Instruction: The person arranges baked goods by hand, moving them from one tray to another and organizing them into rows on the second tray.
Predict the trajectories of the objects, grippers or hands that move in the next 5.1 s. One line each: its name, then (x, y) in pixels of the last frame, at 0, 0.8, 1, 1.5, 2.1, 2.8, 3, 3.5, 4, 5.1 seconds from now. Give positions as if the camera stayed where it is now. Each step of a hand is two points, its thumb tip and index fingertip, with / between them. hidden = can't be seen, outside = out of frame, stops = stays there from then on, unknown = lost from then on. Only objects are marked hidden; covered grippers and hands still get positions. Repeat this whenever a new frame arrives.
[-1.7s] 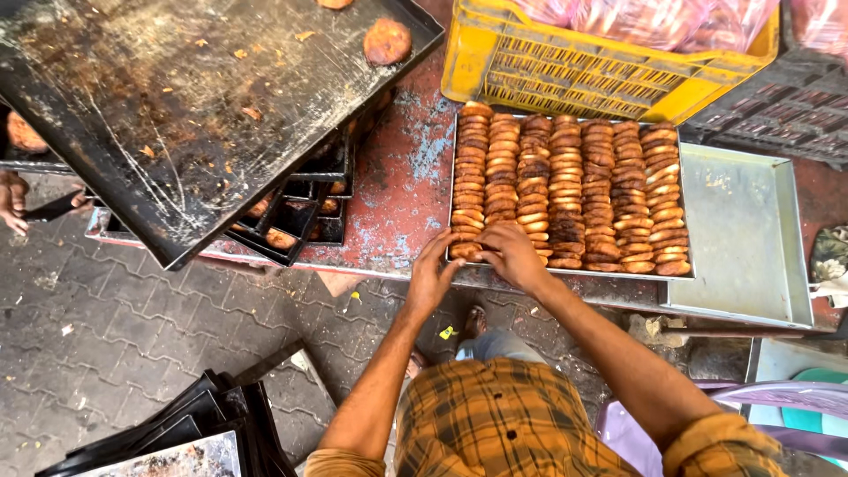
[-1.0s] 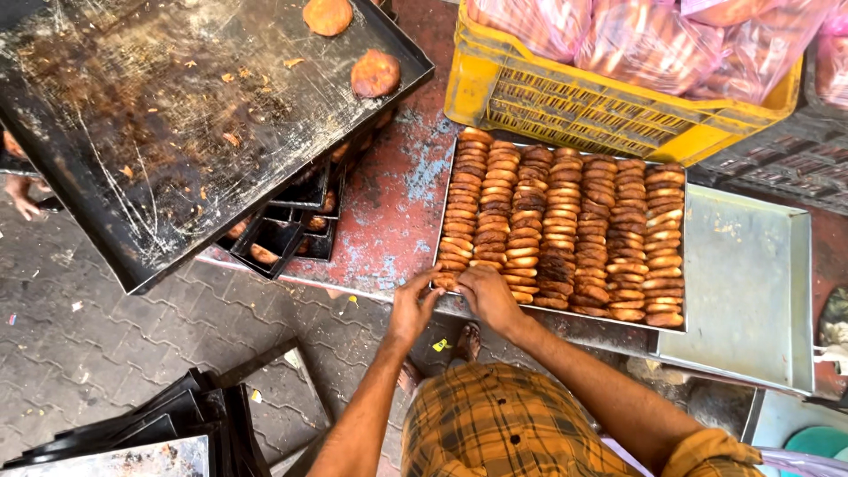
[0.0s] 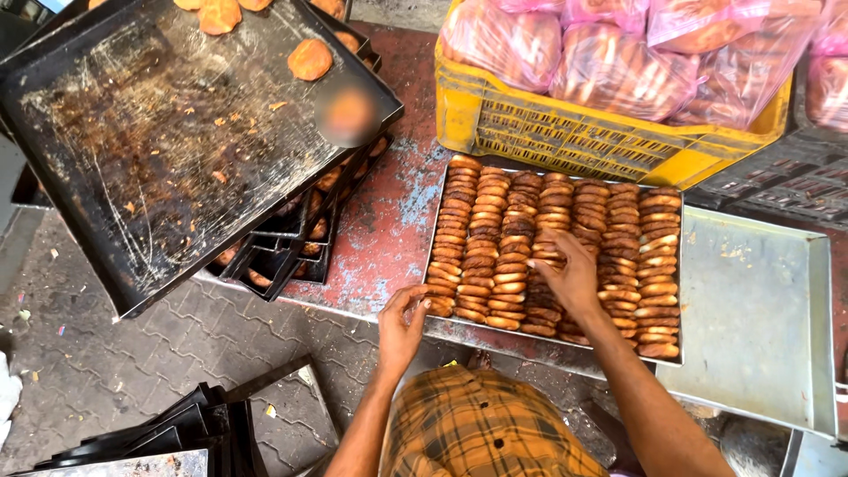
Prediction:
golden round bun: (310, 60) (310, 60) (333, 36) (309, 15) (548, 110) (529, 134) (527, 136) (515, 139) (496, 156) (480, 163)
golden cracked bun: (220, 15) (220, 15) (220, 15) (253, 19) stops
left hand: (426, 301)/(424, 289) (232, 63)/(223, 40) (213, 19)/outside (249, 26)/(241, 9) (402, 142)/(412, 104) (494, 174)/(494, 161) (493, 178)/(495, 157) (498, 172)/(495, 157) (494, 187)/(485, 174) (499, 212)/(490, 181)
right hand: (536, 259)/(544, 238) (328, 18)/outside (335, 45)/(309, 7) outside/(297, 1) (541, 114)/(541, 96) (527, 140)/(529, 120) (526, 142)/(526, 125) (518, 145)/(514, 128) (499, 161)/(495, 146) (495, 173)/(477, 157)

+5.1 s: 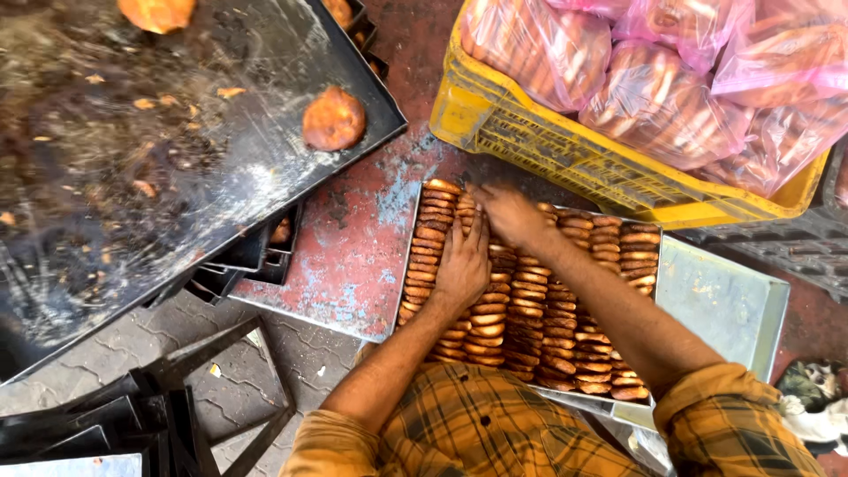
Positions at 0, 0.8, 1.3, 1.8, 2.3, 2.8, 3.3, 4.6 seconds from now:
golden round bun: (470, 197) (493, 213) stops
orange-brown round bun: hidden hidden hidden hidden outside outside (479, 285) (480, 394)
left hand: (486, 260)/(480, 223) (432, 310)/(434, 289) (442, 381)/(460, 340) (397, 353)/(398, 314) (316, 358)/(317, 322) (319, 365)/(327, 322) (450, 311)/(456, 281) (463, 364)/(479, 359)
right hand: (486, 208)/(468, 187) (508, 215)/(504, 195) (482, 294)/(480, 286) (402, 107)/(400, 83) outside outside (483, 259)/(475, 229) (489, 400)/(490, 387)

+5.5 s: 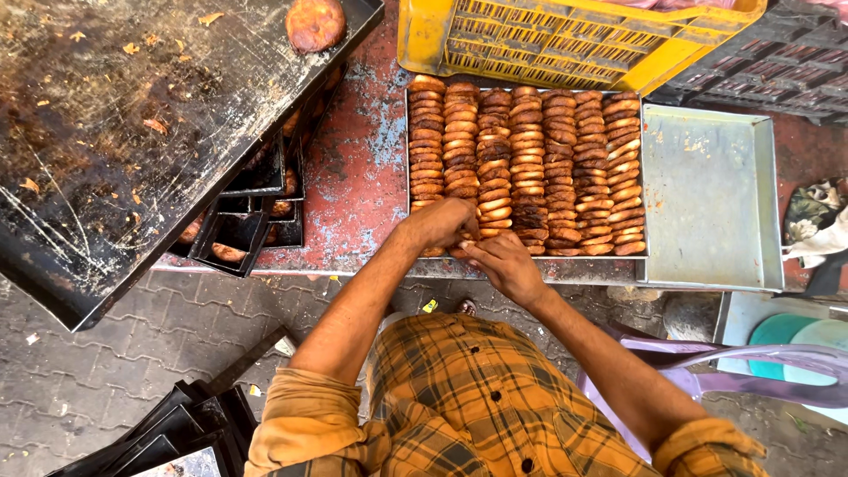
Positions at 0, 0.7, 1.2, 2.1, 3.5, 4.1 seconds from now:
dark brown round bun: (315, 23) (315, 23) (315, 23) (315, 23) (550, 65) (507, 64)
left hand: (461, 245)/(477, 237) (458, 243)/(478, 235) (460, 263)/(467, 246) (447, 219)/(443, 194) (488, 102)/(485, 85) (483, 109)/(484, 78)
right hand: (472, 266)/(460, 247) (476, 258)/(459, 245) (471, 265)/(461, 245) (492, 167)/(492, 158) (543, 65)/(545, 40) (522, 61)/(512, 40)

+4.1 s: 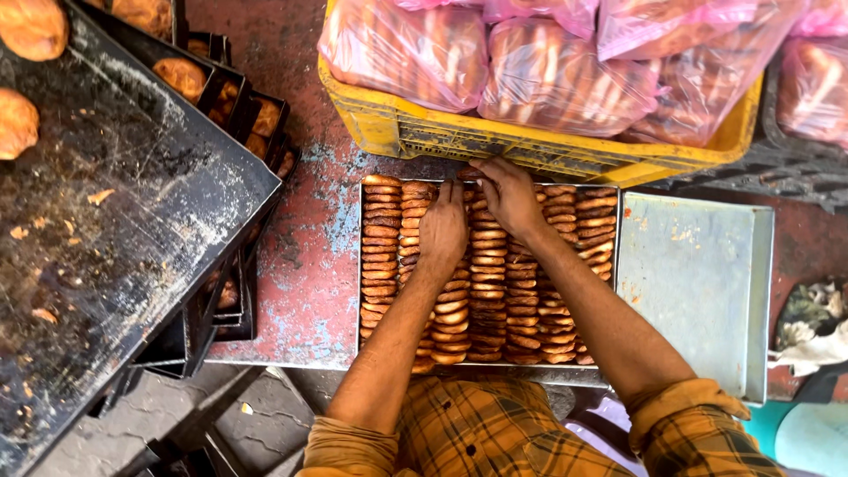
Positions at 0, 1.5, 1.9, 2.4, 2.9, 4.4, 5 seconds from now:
golden cracked bun: (11, 123) (11, 123) (11, 123) (11, 123) (11, 123) (80, 141) (475, 263)
dark brown round bun: (473, 174) (455, 189) (457, 190) hidden hidden (477, 185) (477, 185)
golden round bun: (32, 25) (32, 25) (32, 25) (32, 25) hidden (436, 251) (507, 302)
golden round bun: outside outside outside outside outside (420, 258) (442, 271)
left hand: (451, 214)/(451, 182) (461, 240)/(451, 214) (467, 256)/(462, 228) (218, 372)/(220, 306) (88, 317)/(80, 285) (74, 156)/(47, 145) (476, 274)/(477, 260)
right hand: (484, 181)/(473, 160) (463, 191)/(450, 172) (463, 192)/(453, 171) (303, 150)/(298, 130) outside (421, 271)/(422, 238) (480, 313)/(492, 265)

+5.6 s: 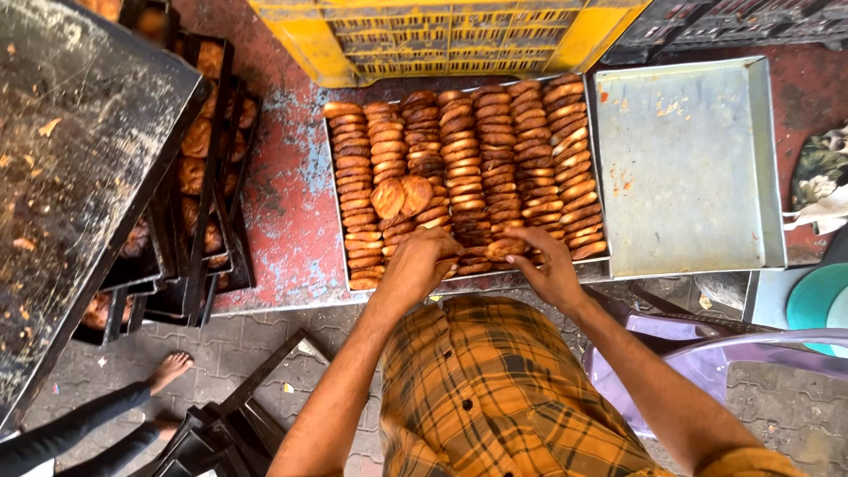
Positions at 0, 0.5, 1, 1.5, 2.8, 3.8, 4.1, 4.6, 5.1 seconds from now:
large black baking tray: (53, 172) (53, 172) (53, 172) (53, 172) (53, 172) (53, 172) (53, 172) (55, 128) outside
golden round bun: (506, 248) (456, 276) (447, 276) (441, 276) (437, 286) (421, 295) hidden hidden hidden
left hand: (452, 262)/(457, 249) (442, 267)/(446, 263) (447, 269)/(449, 264) (443, 268)/(447, 262) (427, 312)/(434, 284) (385, 306)/(379, 275) outside (26, 380)/(53, 353) outside
right hand: (507, 259)/(503, 234) (467, 284)/(463, 272) (463, 284)/(457, 271) (456, 286)/(439, 270) (464, 299)/(466, 274) (415, 251)/(422, 238) (264, 59)/(296, 62) (254, 45)/(295, 61) (197, 340)/(225, 331)

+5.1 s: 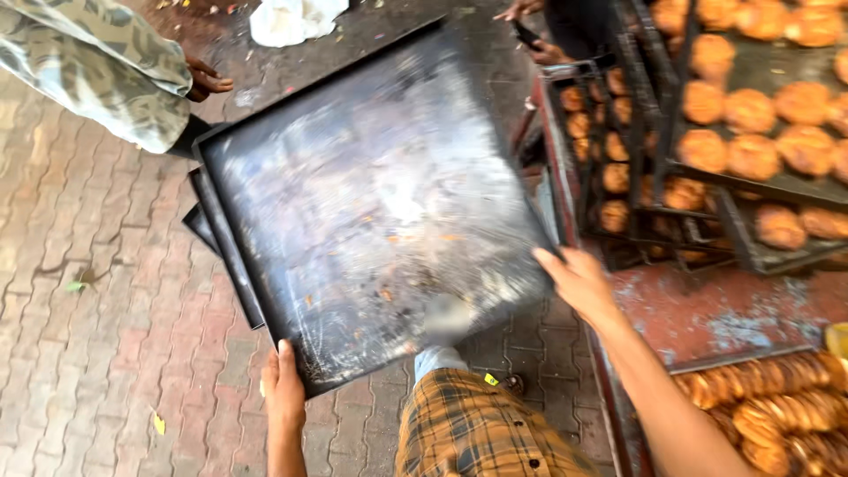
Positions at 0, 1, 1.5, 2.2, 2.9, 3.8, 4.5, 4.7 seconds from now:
large black baking tray: (378, 212) (294, 194) (342, 146) (342, 146) (342, 146) (342, 146) hidden hidden
stack of golden buns: hidden hidden (648, 168) (672, 158) (666, 129) (697, 138) (786, 188) (845, 269)
stack of golden buns: hidden hidden (695, 163) (708, 168) (711, 73) (750, 171) (767, 252) (791, 325)
left hand: (287, 344)/(298, 343) (405, 253)/(402, 243) (645, 161)/(665, 141) (668, 170)/(686, 127) (661, 134)/(691, 100) (694, 155)/(723, 100) (781, 195)/(801, 138) (828, 236)/outside
right hand: (541, 257)/(540, 272) (522, 291)/(524, 288) (689, 189)/(712, 139) (702, 195)/(713, 146) (691, 123)/(727, 62) (738, 181)/(780, 135) (715, 269)/(803, 218) (733, 326)/outside

